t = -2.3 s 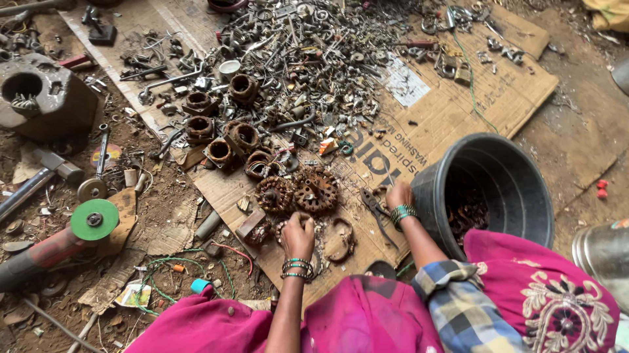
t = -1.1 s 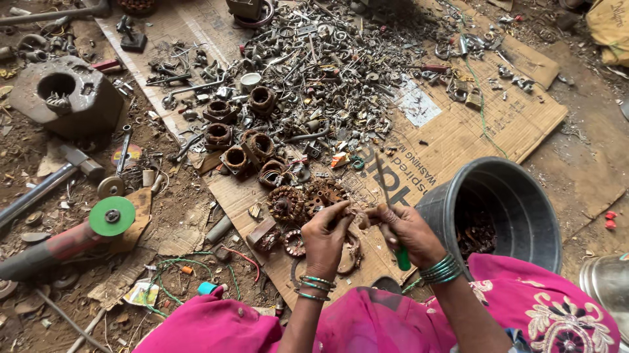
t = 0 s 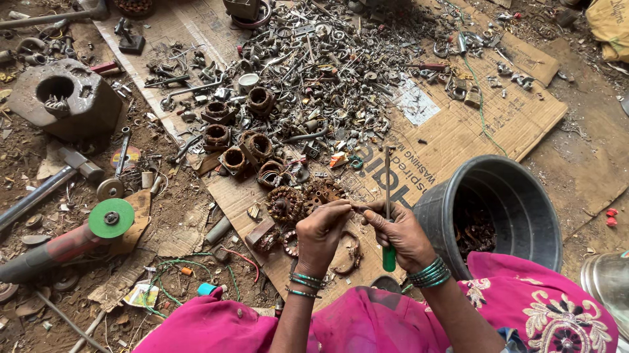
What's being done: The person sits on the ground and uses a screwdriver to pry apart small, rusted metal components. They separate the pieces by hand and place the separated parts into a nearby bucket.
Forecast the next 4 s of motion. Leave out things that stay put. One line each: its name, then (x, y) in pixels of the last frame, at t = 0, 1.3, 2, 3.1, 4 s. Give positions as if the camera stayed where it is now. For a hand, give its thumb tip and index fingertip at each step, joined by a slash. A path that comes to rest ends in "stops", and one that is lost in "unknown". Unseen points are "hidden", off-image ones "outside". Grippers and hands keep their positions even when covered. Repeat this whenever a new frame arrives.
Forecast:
green-handled screwdriver: (388, 210) (378, 223) (382, 208) (377, 205) (383, 200)
left hand: (347, 212)/(348, 203) (350, 213)/(348, 203) (341, 211)/(344, 200) (356, 215)/(355, 213) (360, 223)/(361, 215)
right hand: (370, 214)/(366, 210) (370, 216)/(361, 222) (382, 203)/(366, 204) (364, 204)/(362, 198) (367, 200)/(356, 195)

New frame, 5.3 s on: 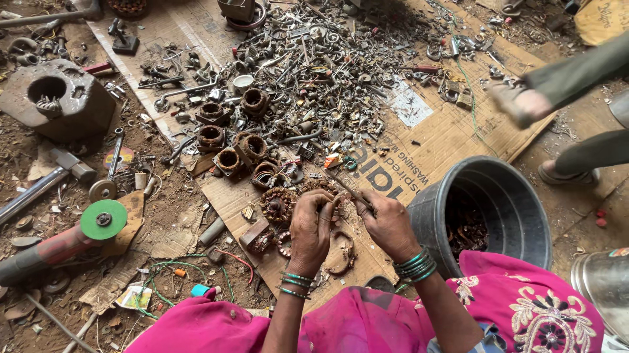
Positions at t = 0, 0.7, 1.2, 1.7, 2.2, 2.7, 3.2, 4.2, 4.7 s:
green-handled screwdriver: (360, 198) (356, 209) (406, 180) (383, 199) (368, 198) (361, 204) (357, 199) (352, 216) (362, 208)
small rusty curved coil piece: (343, 199) (341, 205) (383, 175) (357, 191) (347, 197) (332, 203) (333, 200) (335, 202) (340, 199)
left hand: (330, 203)/(328, 203) (334, 210)/(328, 210) (373, 228)/(371, 230) (345, 211)/(329, 193) (328, 202)/(333, 196) (321, 193)/(327, 199) (315, 194)/(314, 199) (324, 198)/(327, 204) (324, 199)/(324, 199)
right hand: (357, 202)/(358, 195) (355, 213)/(350, 194) (390, 180)/(389, 176) (369, 195)/(367, 183) (352, 203)/(351, 191) (344, 202)/(340, 202) (343, 201)/(345, 207) (346, 206)/(338, 218) (350, 200)/(346, 209)

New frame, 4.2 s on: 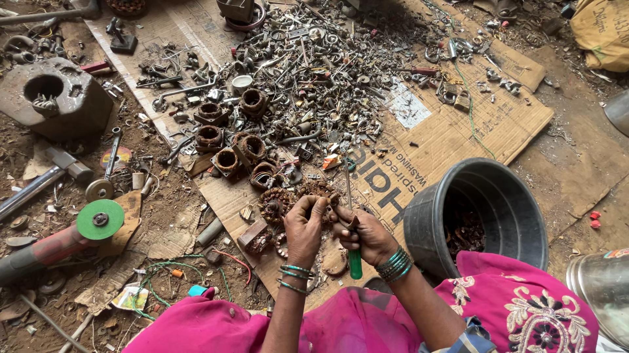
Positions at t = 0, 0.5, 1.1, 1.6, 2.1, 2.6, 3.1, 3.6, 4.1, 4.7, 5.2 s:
green-handled screwdriver: (351, 218) (360, 209) (362, 213) (363, 204) (378, 197) (363, 211) (352, 220) (384, 200) (356, 210) (367, 207) (366, 209)
small rusty curved coil piece: (334, 204) (339, 200) (333, 208) (347, 213) (364, 192) (343, 201) (334, 213) (365, 191) (333, 202) stops
left hand: (323, 200)/(326, 206) (323, 201)/(322, 200) (327, 206)/(331, 213) (329, 212)/(323, 209) (315, 209)/(312, 191) (337, 211)/(335, 193) (324, 211)/(325, 211) (320, 210)/(321, 203) (334, 204)/(333, 198) (314, 203)/(311, 185) (334, 207)/(332, 193)
right hand: (344, 208)/(336, 219) (349, 202)/(345, 211) (348, 208)/(345, 215) (350, 215)/(350, 213) (362, 191)/(367, 195) (347, 208)/(352, 197) (346, 217)/(344, 201) (363, 194)/(361, 187) (341, 208)/(340, 205) (353, 204)/(348, 210) (353, 203)/(349, 211)

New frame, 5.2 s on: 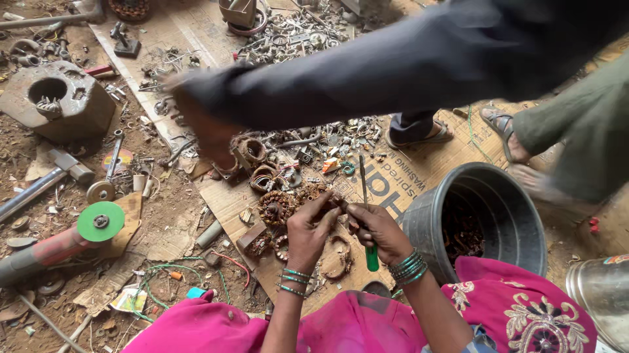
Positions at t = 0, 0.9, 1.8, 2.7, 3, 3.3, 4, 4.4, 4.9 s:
green-handled screwdriver: (367, 213) (365, 214) (367, 206) (372, 209) (365, 213) (372, 211) (392, 203) (376, 207) (370, 207)
left hand: (334, 211)/(332, 197) (335, 207)/(339, 206) (321, 197)/(323, 187) (323, 201)/(335, 196) (325, 203)/(335, 195) (322, 201)/(326, 195) (322, 203)/(333, 209) (323, 202)/(335, 212) (340, 209)/(343, 200)
right hand: (353, 207)/(349, 215) (351, 206)/(346, 210) (345, 214)/(340, 201) (353, 224)/(342, 203) (346, 228)/(338, 216) (344, 226)/(343, 214) (367, 196)/(365, 185) (358, 210)/(347, 202) (355, 206)/(350, 211)

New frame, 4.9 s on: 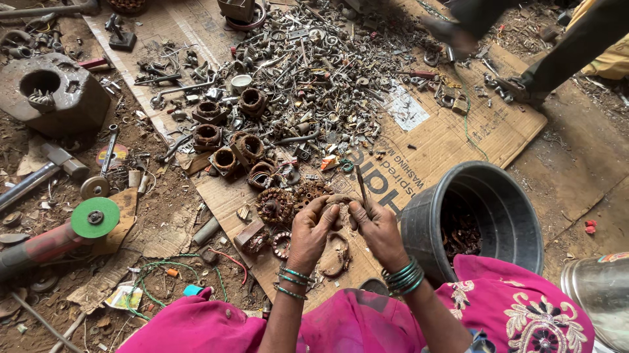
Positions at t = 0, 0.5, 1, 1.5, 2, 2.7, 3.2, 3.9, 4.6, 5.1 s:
green-handled screwdriver: (367, 206) (368, 208) (372, 212) (359, 228) (367, 219) (376, 235) (370, 240) (404, 220) (394, 225) (388, 230)
small rusty curved coil piece: (340, 202) (343, 197) (345, 205) (336, 210) (330, 201) (325, 202) (322, 203) (343, 205) (372, 215) (323, 209)
left hand: (337, 207)/(341, 199) (327, 204)/(338, 198) (339, 207)/(341, 207) (330, 210)/(325, 217) (323, 209)/(319, 204) (315, 198)/(323, 196) (314, 200)/(315, 203) (343, 219)/(344, 208) (364, 230)/(348, 195) (320, 204)/(320, 195)
right hand: (352, 205)/(347, 210) (357, 202)/(344, 202) (364, 203)/(355, 223) (354, 218)/(344, 237) (346, 208)/(339, 200) (384, 249)/(374, 222) (379, 257)/(370, 230) (390, 220)/(384, 218) (382, 219)/(374, 219) (389, 232)/(380, 226)

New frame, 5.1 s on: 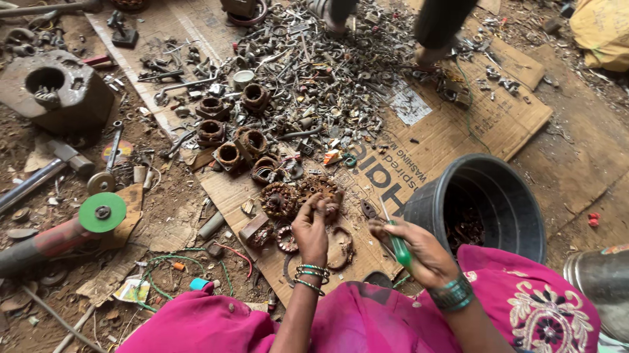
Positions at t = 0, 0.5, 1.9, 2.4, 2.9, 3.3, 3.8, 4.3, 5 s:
green-handled screwdriver: (390, 224) (367, 230) (366, 233) (369, 233) (368, 237) (387, 220) (374, 237) (366, 241) (367, 223)
small rusty curved coil piece: (325, 204) (314, 200) (314, 198) (321, 197) (329, 201) (322, 200) (320, 202) (319, 205) (308, 200)
left hand: (322, 199)/(323, 190) (309, 193)/(304, 177) (308, 192)/(310, 177) (319, 196)/(319, 180) (322, 205)/(320, 184) (323, 204)/(321, 188) (316, 196)/(316, 190) (320, 202)/(319, 197) (308, 193)/(305, 190)
right hand: (391, 225)/(382, 220) (372, 247)/(366, 220) (378, 252)/(371, 230) (381, 252)/(370, 225) (377, 256)/(370, 232) (390, 238)/(389, 215) (379, 251)/(379, 232) (373, 256)/(371, 239) (372, 243)/(373, 220)

